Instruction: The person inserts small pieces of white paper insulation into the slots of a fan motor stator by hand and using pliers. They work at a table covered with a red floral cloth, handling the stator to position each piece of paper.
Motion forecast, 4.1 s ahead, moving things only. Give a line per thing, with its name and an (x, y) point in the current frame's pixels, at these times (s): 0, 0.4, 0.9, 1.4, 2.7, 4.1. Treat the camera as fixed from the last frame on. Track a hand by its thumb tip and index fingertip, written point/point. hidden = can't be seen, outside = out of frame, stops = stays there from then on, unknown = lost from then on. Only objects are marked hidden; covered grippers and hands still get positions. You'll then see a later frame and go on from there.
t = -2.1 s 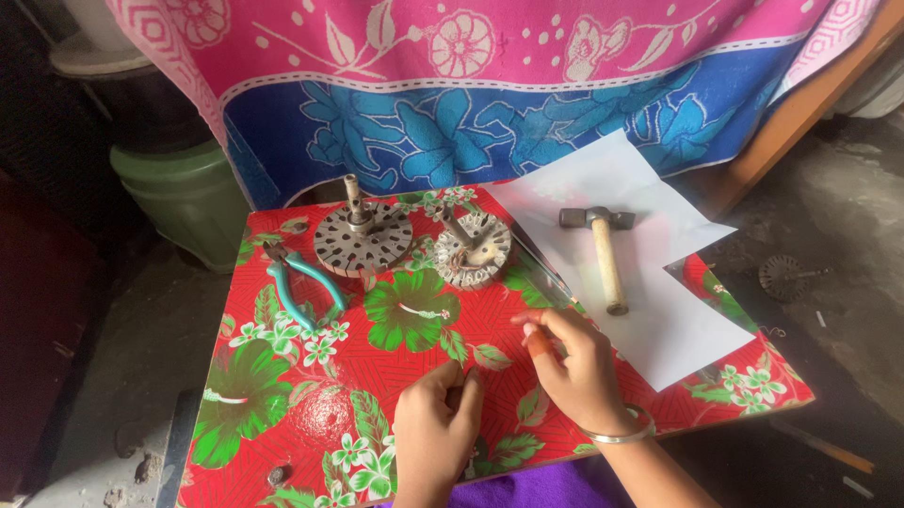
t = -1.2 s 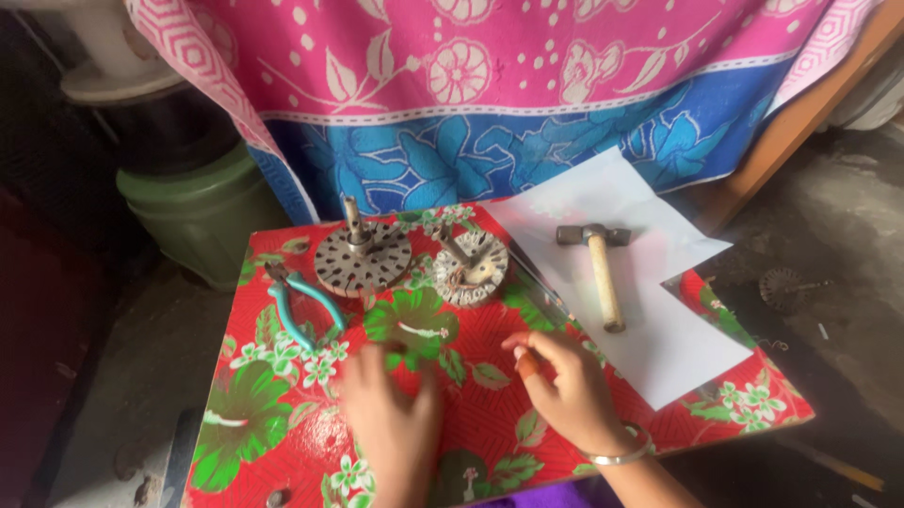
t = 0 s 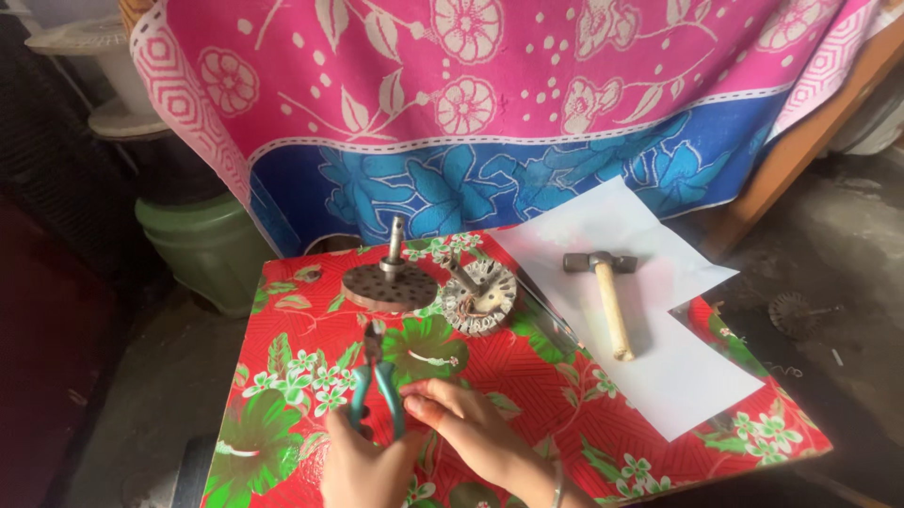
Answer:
teal-handled pliers: (376, 375) (464, 379) (509, 364) (551, 340) (572, 347) (566, 356)
stator with white paper insulation: (479, 295) (479, 295) (479, 295) (479, 295) (491, 296) (489, 310)
bare slotted metal stator: (390, 284) (390, 284) (390, 284) (390, 284) (390, 284) (408, 286)
left hand: (417, 433)/(356, 414) (503, 459)/(477, 408) (515, 429)/(502, 405) (500, 322)/(448, 286) (478, 268)/(476, 265) (396, 266)/(384, 253)
right hand: (412, 403)/(402, 393) (466, 409)/(447, 401) (517, 375)/(491, 383) (549, 390)/(528, 348) (574, 379)/(546, 358) (570, 372)/(557, 377)

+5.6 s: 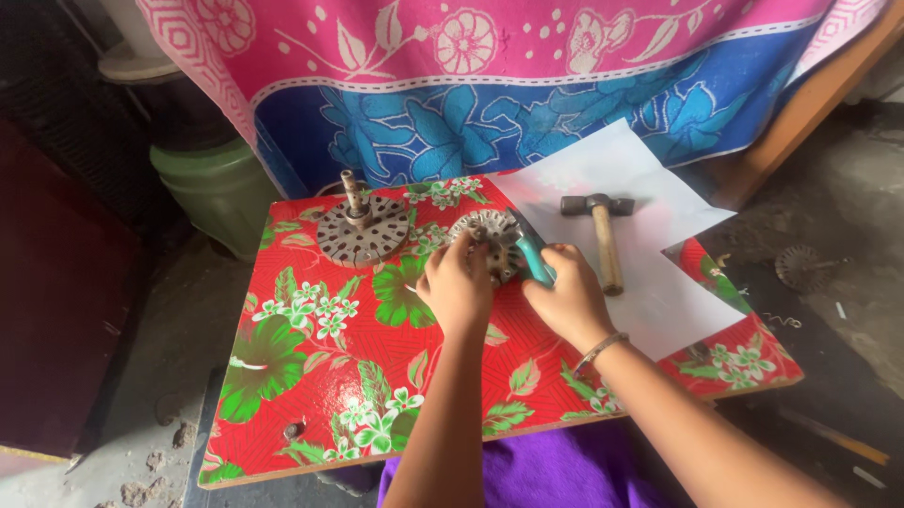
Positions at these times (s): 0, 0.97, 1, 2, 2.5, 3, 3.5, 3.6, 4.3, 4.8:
teal-handled pliers: (531, 253) (525, 269) (526, 269) (551, 275) (552, 269) (550, 273) (554, 272) (555, 272) (556, 267) (549, 316)
right hand: (531, 282)/(539, 263) (543, 300)/(540, 281) (548, 300)/(542, 280) (592, 319)/(566, 275) (576, 293)/(572, 267) (581, 292)/(587, 281) (580, 291)/(585, 289) (583, 292)/(586, 289) (593, 289)/(583, 276) (588, 344)/(560, 316)

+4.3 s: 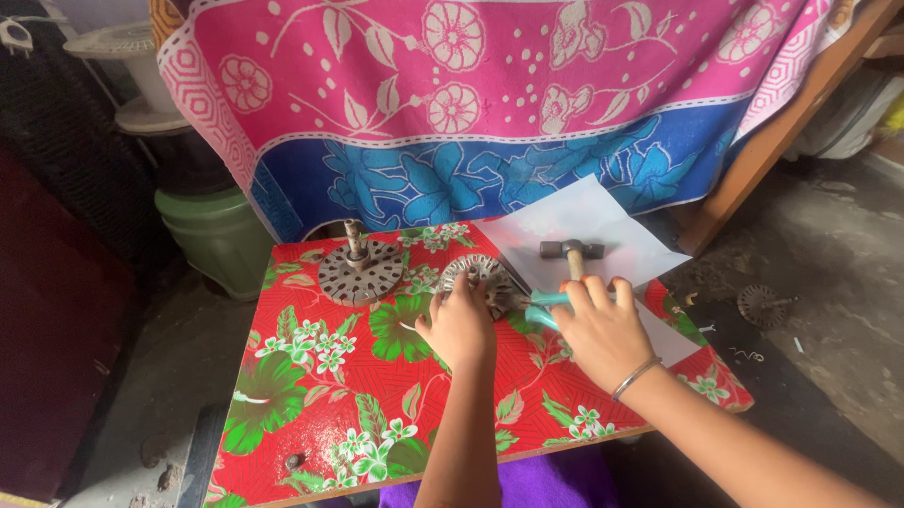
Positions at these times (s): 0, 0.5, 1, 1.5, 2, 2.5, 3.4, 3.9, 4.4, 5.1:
teal-handled pliers: (541, 305) (536, 350) (529, 349) (521, 348) (514, 346) (543, 314) (535, 316) (536, 315) (541, 316) (548, 306)
right hand: (575, 325)/(566, 313) (573, 377)/(546, 351) (481, 380)/(482, 358) (479, 383)/(485, 353) (550, 372)/(529, 349) (585, 351)/(565, 320) (574, 346)/(557, 318) (575, 344)/(560, 320) (582, 348)/(568, 324) (580, 322)/(573, 300)

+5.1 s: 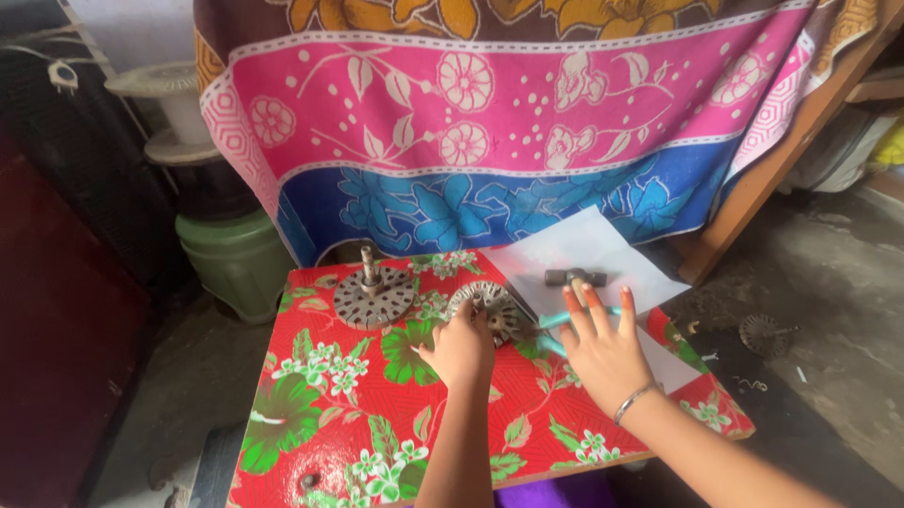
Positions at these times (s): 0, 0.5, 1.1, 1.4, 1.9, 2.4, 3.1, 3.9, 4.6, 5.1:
teal-handled pliers: (548, 329) (548, 329) (545, 332) (545, 332) (547, 337) (543, 328) (546, 322) (533, 338) stops
right hand: (579, 345)/(571, 324) (571, 342)/(572, 329) (570, 346)/(570, 332) (573, 346)/(570, 335) (580, 355)/(579, 355) (575, 343)/(574, 338) (575, 330)/(579, 324) (567, 351)/(572, 349) (556, 355)/(557, 356) (549, 356)/(556, 358)

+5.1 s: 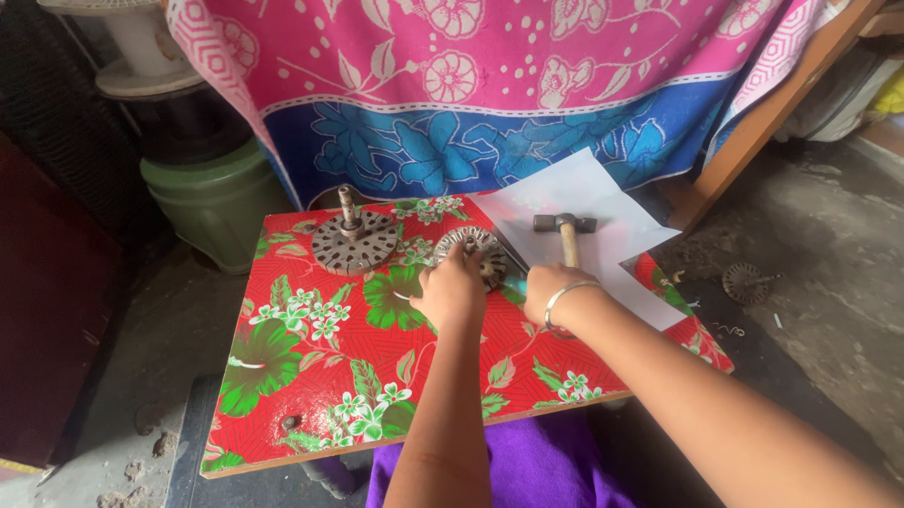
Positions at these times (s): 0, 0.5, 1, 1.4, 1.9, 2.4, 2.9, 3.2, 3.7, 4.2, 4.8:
teal-handled pliers: (518, 285) (564, 290) (550, 294) (548, 296) stops
left hand: (476, 255)/(464, 246) (460, 248)/(453, 248) (431, 247)/(446, 251) (432, 256)/(450, 260) (433, 260)/(448, 260) (432, 259)/(452, 259) stops
right hand: (539, 301)/(546, 303) (586, 314)/(580, 317) (569, 324)/(574, 306) (495, 299)/(491, 270) (492, 280)/(482, 276) (496, 276)/(489, 281) (488, 273)/(488, 285) (490, 270)/(483, 287) (495, 272)/(488, 293) (500, 295)/(490, 272) (504, 288)/(500, 275)

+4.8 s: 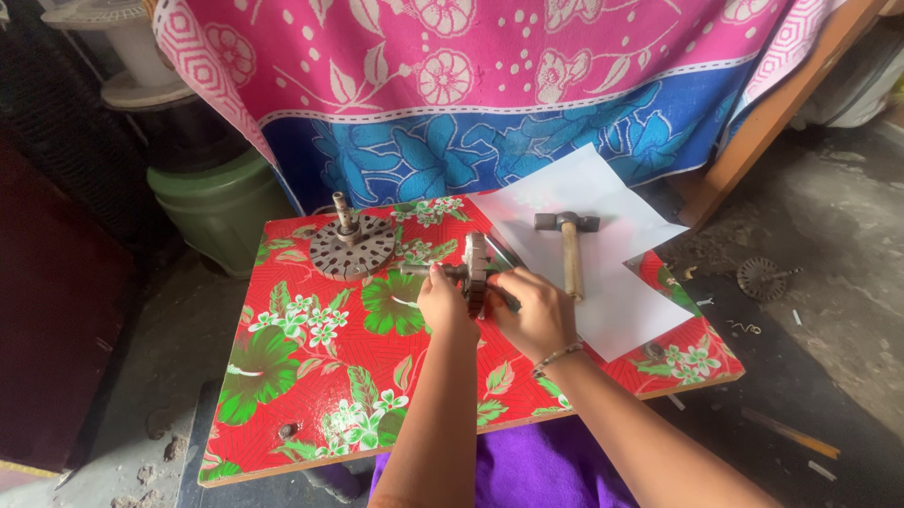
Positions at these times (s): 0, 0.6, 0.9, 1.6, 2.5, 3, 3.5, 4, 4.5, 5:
stator with white paper insulation: (475, 272) (465, 273) (481, 267) (461, 261) (457, 252) (458, 258) (464, 254) (465, 260) stops
small white paper piece: hidden hidden (533, 261) (529, 241) hidden hidden (380, 339) stops
left hand: (432, 266)/(452, 267) (425, 275)/(443, 271) (440, 267)/(457, 268) (432, 259)/(438, 258) (418, 243)/(423, 240) (422, 243)/(431, 248) (430, 237)/(435, 239) (442, 240)/(440, 234) (453, 262)/(438, 249) (444, 251)/(437, 248)
right hand: (496, 294)/(492, 281) (523, 293)/(512, 281) (541, 267)/(547, 265) (538, 254)/(540, 245) (469, 318)/(475, 313) (427, 347)/(431, 341) (400, 355)/(438, 291) (459, 348)/(449, 322) (524, 365)/(540, 296) (519, 309)/(524, 318)

